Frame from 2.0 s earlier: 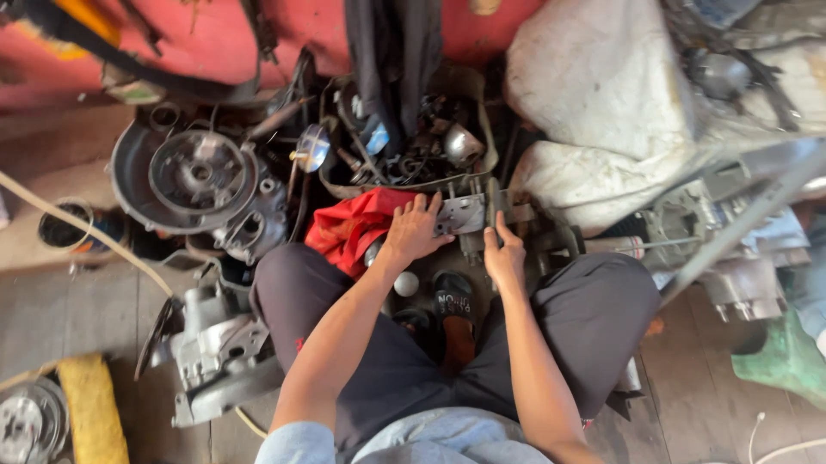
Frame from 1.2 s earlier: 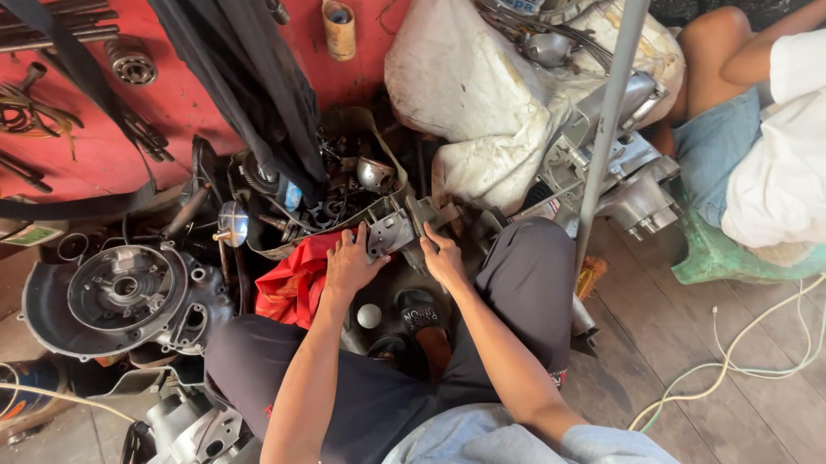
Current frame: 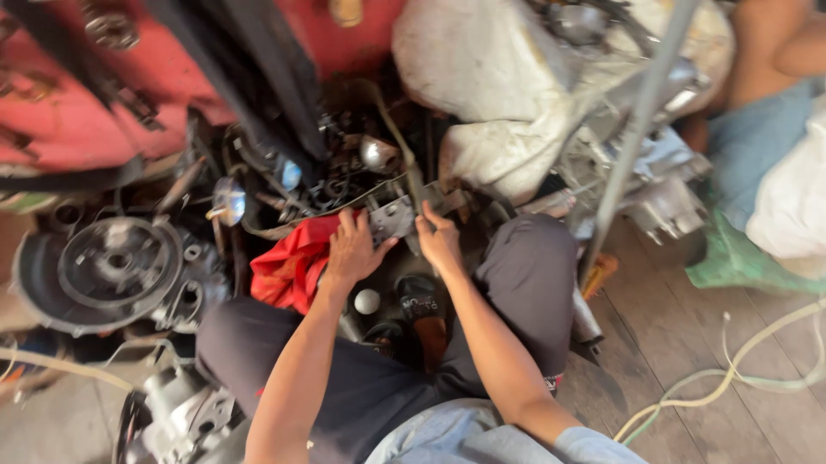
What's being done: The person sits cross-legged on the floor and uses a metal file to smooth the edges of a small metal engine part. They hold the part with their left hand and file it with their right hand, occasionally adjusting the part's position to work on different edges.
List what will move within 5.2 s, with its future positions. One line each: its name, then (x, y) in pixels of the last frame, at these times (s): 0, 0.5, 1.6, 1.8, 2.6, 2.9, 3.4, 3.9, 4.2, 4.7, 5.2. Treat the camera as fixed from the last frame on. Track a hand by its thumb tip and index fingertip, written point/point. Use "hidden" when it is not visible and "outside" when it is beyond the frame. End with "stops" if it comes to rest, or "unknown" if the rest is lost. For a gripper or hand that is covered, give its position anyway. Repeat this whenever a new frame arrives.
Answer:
right hand: (419, 216)/(422, 203) (413, 226)/(416, 210) (419, 230)/(422, 211) (426, 219)/(430, 206) (416, 214)/(419, 196) (419, 244)/(424, 224) (420, 237)/(425, 218) stops

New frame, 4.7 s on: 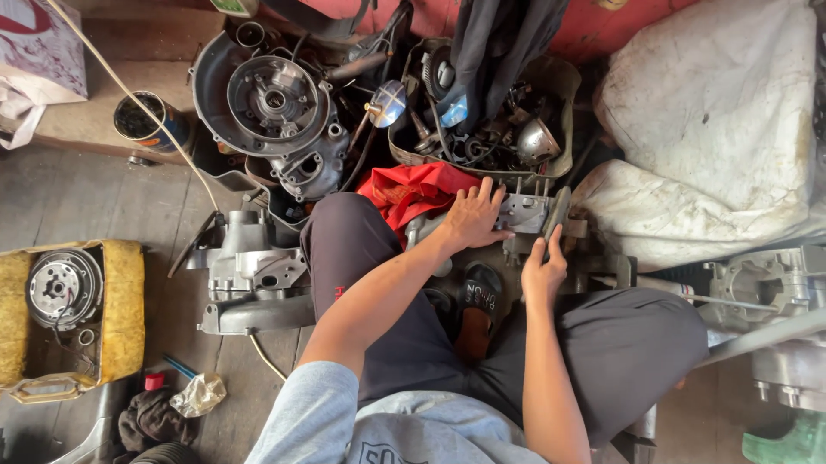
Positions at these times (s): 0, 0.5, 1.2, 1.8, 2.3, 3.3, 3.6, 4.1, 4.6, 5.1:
flat metal file: (554, 226) (551, 223) (551, 225) (553, 225) (524, 251) (523, 232) (515, 241) (514, 249) (541, 237) (545, 239)
grey metal engine casing with studs: (523, 214) (522, 213) (523, 212) (519, 215) (506, 220) (505, 216) (507, 219) (514, 217) (520, 213) (522, 210)
left hand: (513, 238)/(502, 188) (517, 233)/(503, 188) (518, 234)/(503, 187) (524, 252)/(512, 208) (493, 253)/(490, 211) (492, 236)/(494, 196) (490, 236)/(493, 197) (496, 234)/(494, 194) (502, 232)/(497, 189) (514, 232)/(501, 186)
right hand: (543, 241)/(560, 226) (542, 240)/(557, 224) (541, 242)/(552, 229) (542, 249)/(560, 229) (513, 282)/(529, 252) (505, 267)/(525, 233) (491, 275)/(517, 242) (489, 282)/(516, 247) (526, 261)/(546, 237) (529, 265)/(549, 242)

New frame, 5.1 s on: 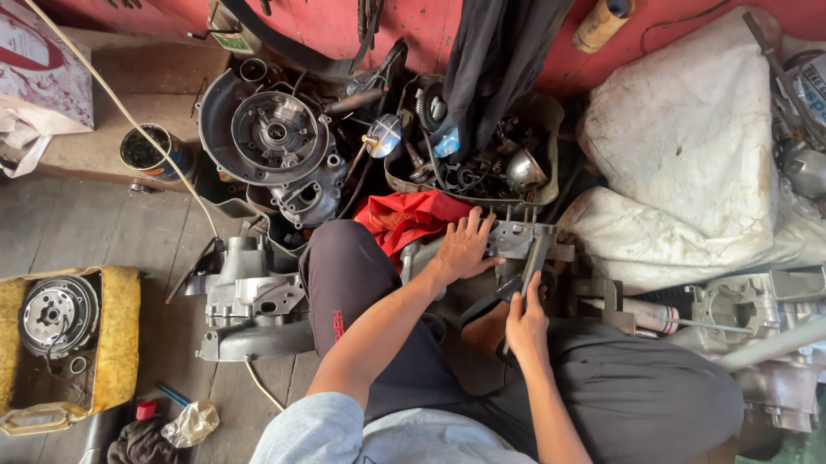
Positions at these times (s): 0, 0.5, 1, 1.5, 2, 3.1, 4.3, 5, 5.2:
flat metal file: (533, 268) (534, 256) (528, 266) (534, 251) (541, 239) (544, 251) stops
right hand: (518, 293)/(537, 271) (517, 275)/(539, 258) (507, 287)/(539, 261) (513, 275)/(545, 245) (512, 277)/(546, 235) (529, 290)/(550, 252) (531, 290)/(551, 249) (529, 291)/(551, 251) (525, 295)/(549, 254)

